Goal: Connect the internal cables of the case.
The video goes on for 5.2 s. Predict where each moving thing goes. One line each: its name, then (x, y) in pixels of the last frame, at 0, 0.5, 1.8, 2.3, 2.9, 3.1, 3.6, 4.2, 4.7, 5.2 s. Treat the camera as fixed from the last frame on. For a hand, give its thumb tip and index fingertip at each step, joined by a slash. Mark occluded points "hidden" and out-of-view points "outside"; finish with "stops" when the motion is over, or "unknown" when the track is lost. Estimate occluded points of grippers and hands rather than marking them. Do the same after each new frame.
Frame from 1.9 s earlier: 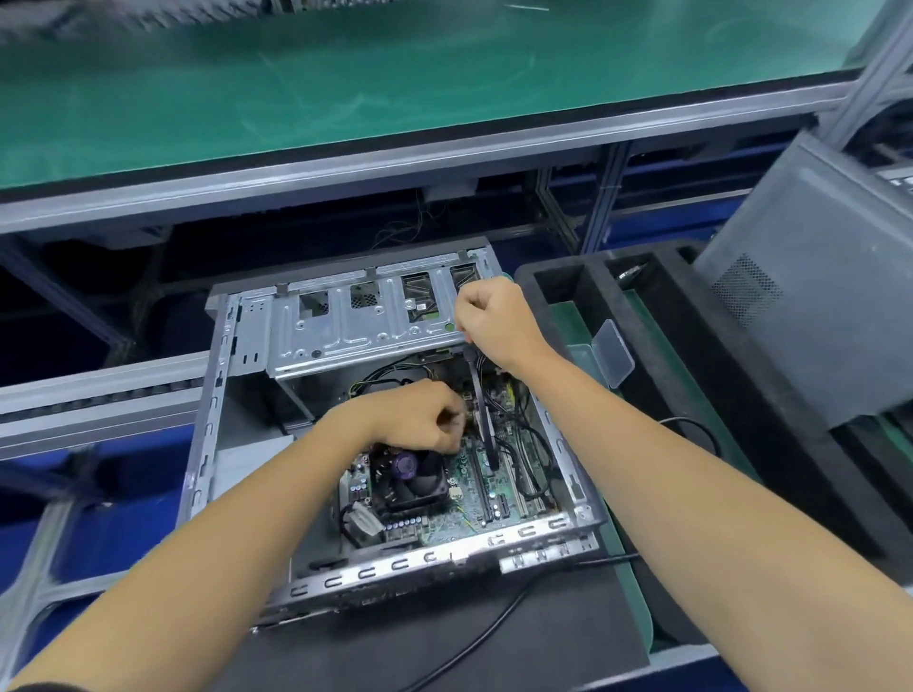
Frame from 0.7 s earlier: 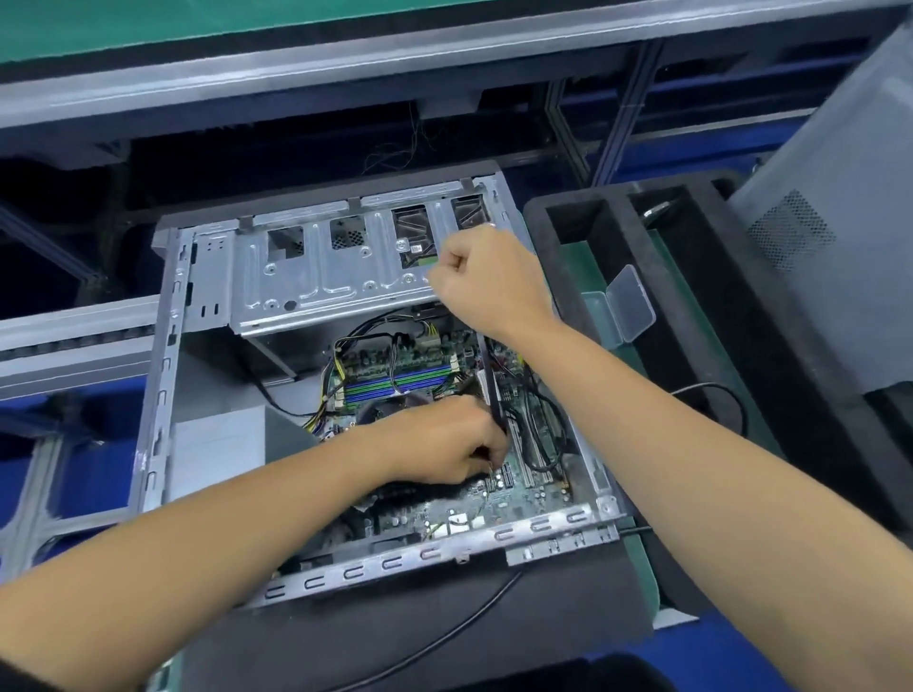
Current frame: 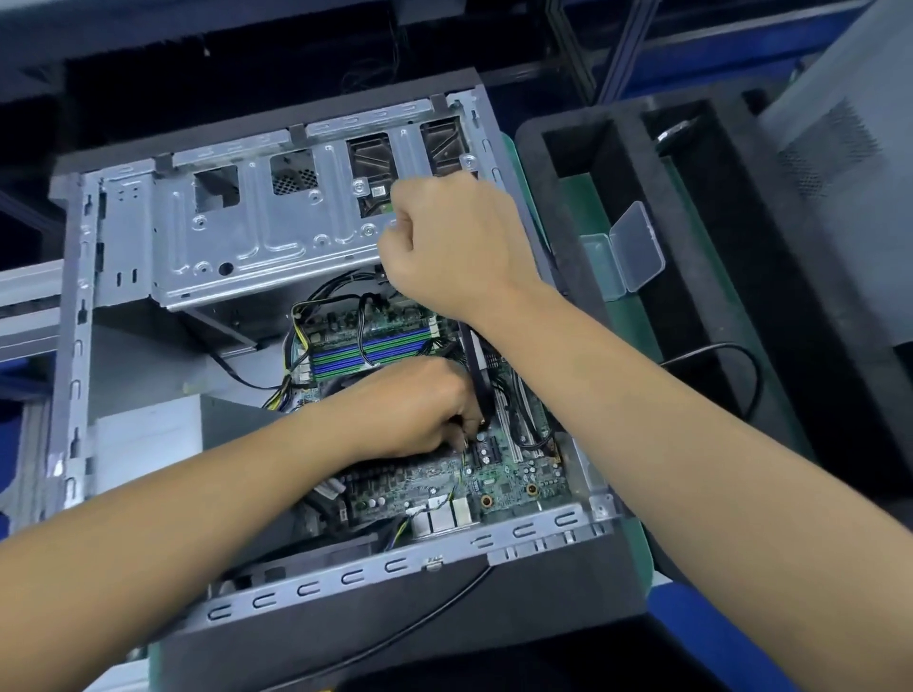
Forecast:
left hand: (466, 435)/(479, 434) (460, 412)/(462, 413) (465, 454)/(456, 447) (433, 453)/(442, 455) (449, 463)/(447, 455) (455, 458)/(448, 457) (456, 456)/(451, 457) (452, 456)/(451, 451) (452, 457)/(445, 451) (444, 454)/(443, 457)

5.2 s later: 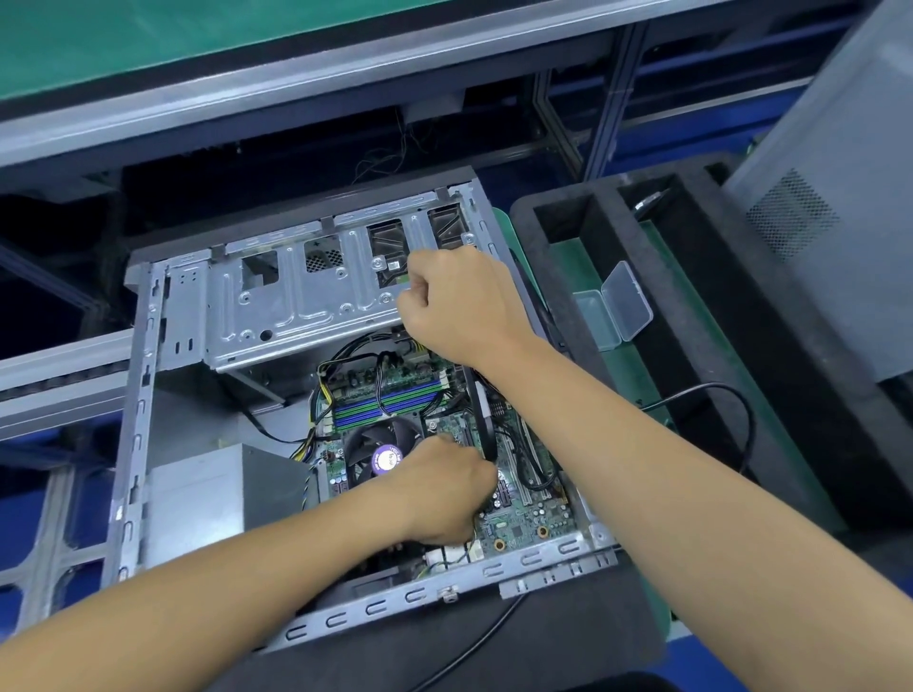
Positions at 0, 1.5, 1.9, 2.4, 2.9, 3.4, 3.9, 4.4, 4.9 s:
left hand: (457, 497)/(456, 498) (345, 369)/(342, 362) (361, 376)/(351, 380) (324, 387)/(334, 383) (290, 399)/(287, 395) (336, 401)/(306, 389) (466, 434)/(459, 399) (464, 430)/(488, 392) (498, 374)/(486, 383)
right hand: (413, 281)/(421, 291) (453, 253)/(453, 275) (463, 240)/(462, 267) (476, 236)/(469, 254) (475, 237)/(471, 257) (469, 237)/(462, 254) (473, 236)/(462, 247) stops

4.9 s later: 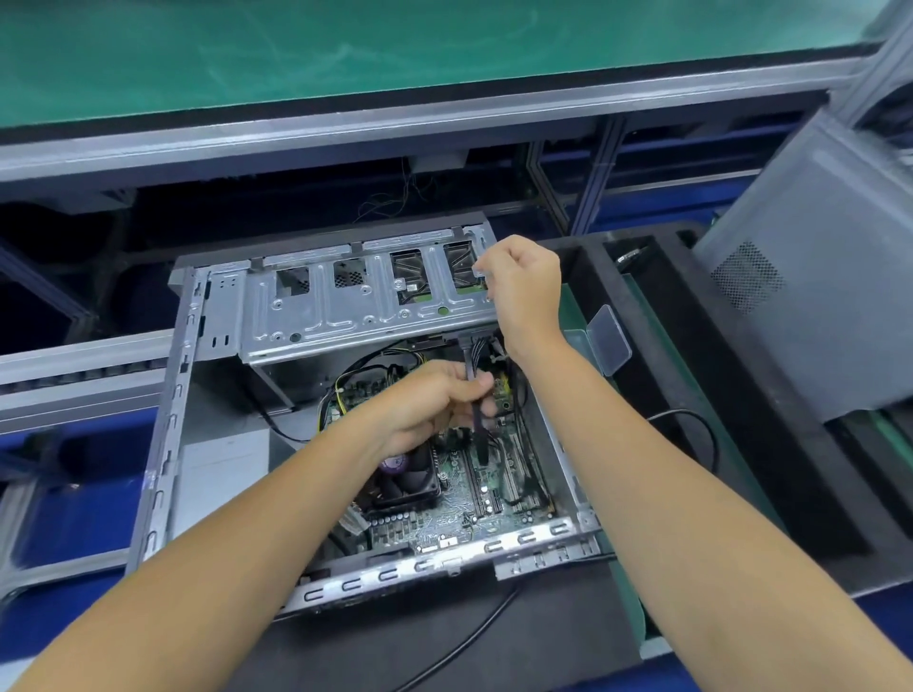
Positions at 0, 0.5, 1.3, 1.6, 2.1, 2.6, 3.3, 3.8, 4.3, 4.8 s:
white zip tie: hidden hidden hidden hidden hidden hidden (412, 446) (462, 391) (457, 391) (450, 360)
left hand: (501, 382)/(491, 389) (493, 390)/(478, 408) (130, 431)/(132, 436) (179, 488)/(187, 495) (183, 477)/(190, 480) (178, 487)/(173, 497) (437, 403)/(432, 418) (452, 395)/(473, 408) (432, 388)/(443, 391) (431, 369)/(449, 356)
right hand: (486, 263)/(480, 272) (486, 267)/(478, 281) (131, 436)/(131, 443) (110, 458)/(106, 470) (136, 453)/(136, 466) (148, 434)/(145, 449) (493, 232)/(503, 257) (508, 362)/(504, 361) (494, 359)/(507, 355) (462, 357)/(461, 360)

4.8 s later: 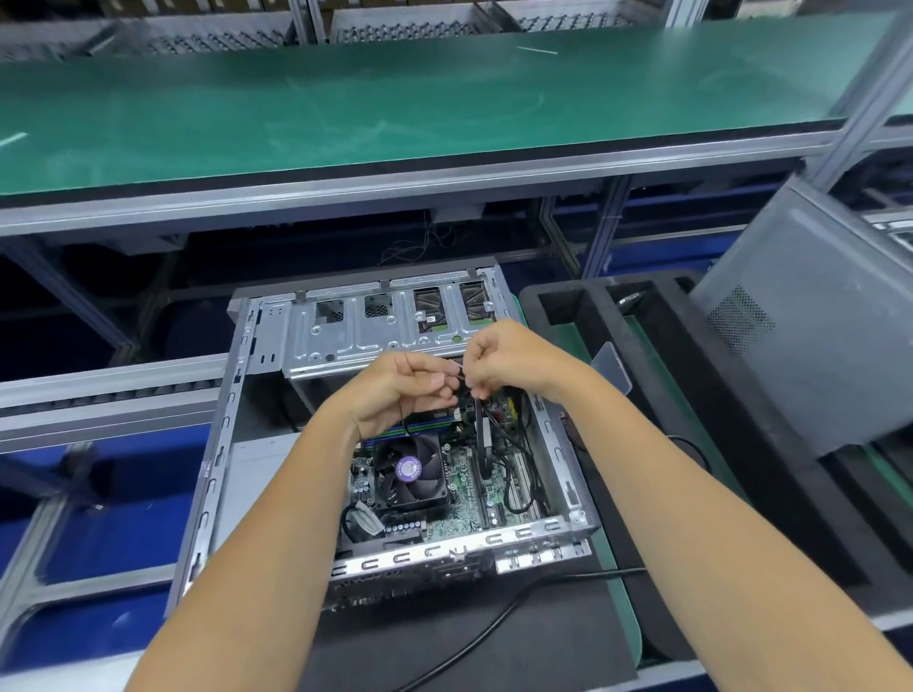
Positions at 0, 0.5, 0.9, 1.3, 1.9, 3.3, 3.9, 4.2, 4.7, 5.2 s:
white zip tie: (462, 378) (465, 369) (461, 372) (462, 373) (463, 372) (436, 381) (460, 399) (457, 400) (462, 392) (447, 421)
black internal cable bundle: (482, 428) (482, 426) (483, 427) (482, 428) (482, 428) (482, 436) (483, 436) (484, 436) (483, 434) (485, 447)
left hand: (445, 385)/(461, 375) (458, 377)/(465, 368) (454, 370)/(459, 362) (454, 371)/(463, 361) (462, 363)/(461, 361) (390, 370)/(397, 375) (449, 392)/(446, 406) (439, 395)/(442, 410) (461, 386)/(458, 397) (371, 316)/(372, 359)
right hand: (472, 376)/(471, 378) (468, 360)/(467, 368) (467, 362)/(466, 368) (467, 363)/(466, 372) (464, 362)/(464, 362) (474, 394)/(480, 390) (467, 398)/(473, 395) (472, 398)/(481, 398) (465, 375)/(471, 386) (421, 320)/(406, 332)

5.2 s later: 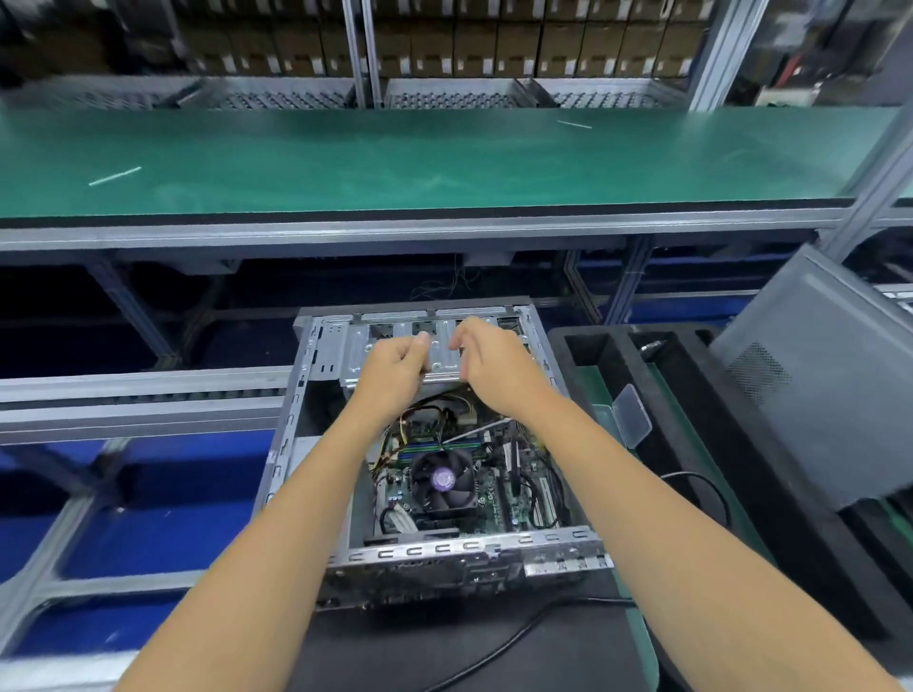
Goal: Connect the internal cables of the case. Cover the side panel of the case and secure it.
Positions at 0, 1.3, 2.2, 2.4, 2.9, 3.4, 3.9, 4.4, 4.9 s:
translucent air cushion sheet: hidden hidden hidden hidden hidden hidden hidden outside (419, 436)
left hand: (425, 334)/(424, 370) outside unknown
right hand: (468, 340)/(454, 350) outside unknown

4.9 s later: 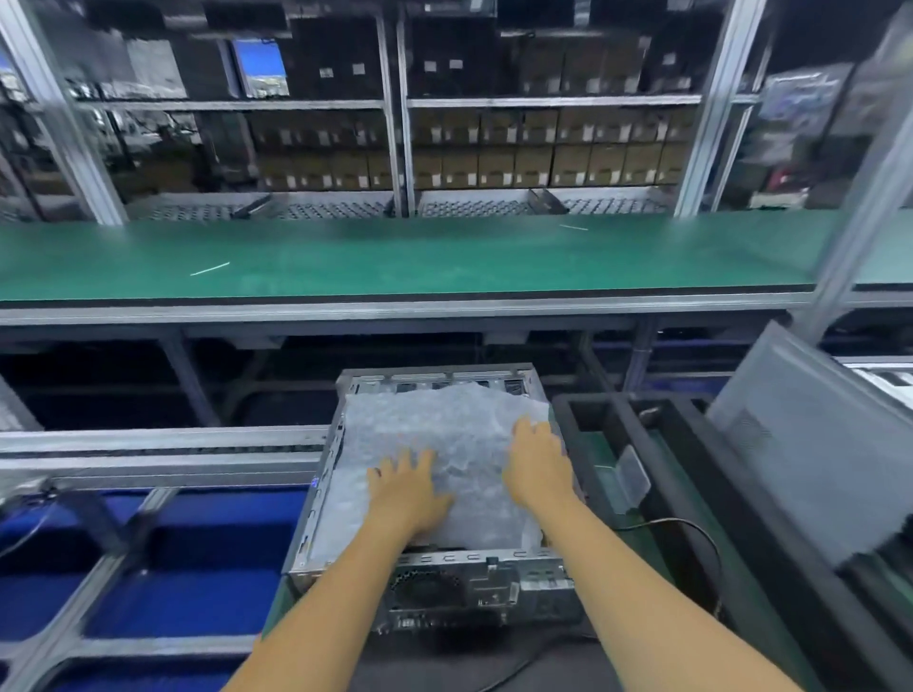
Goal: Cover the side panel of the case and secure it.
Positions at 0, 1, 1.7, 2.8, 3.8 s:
grey metal side panel: (817, 442) (817, 442) (817, 442) (817, 442) (854, 421)
translucent air cushion sheet: (435, 459) (453, 485) (453, 497) (446, 473) (446, 473)
left hand: (452, 488)/(430, 445) (456, 470)/(433, 458) (424, 505)/(424, 458) (552, 421)/(544, 447) (870, 375)/(863, 399)
right hand: (517, 459)/(519, 426) (467, 483)/(465, 483) (464, 493)/(467, 459) (561, 403)/(557, 414) (871, 402)/(877, 406)

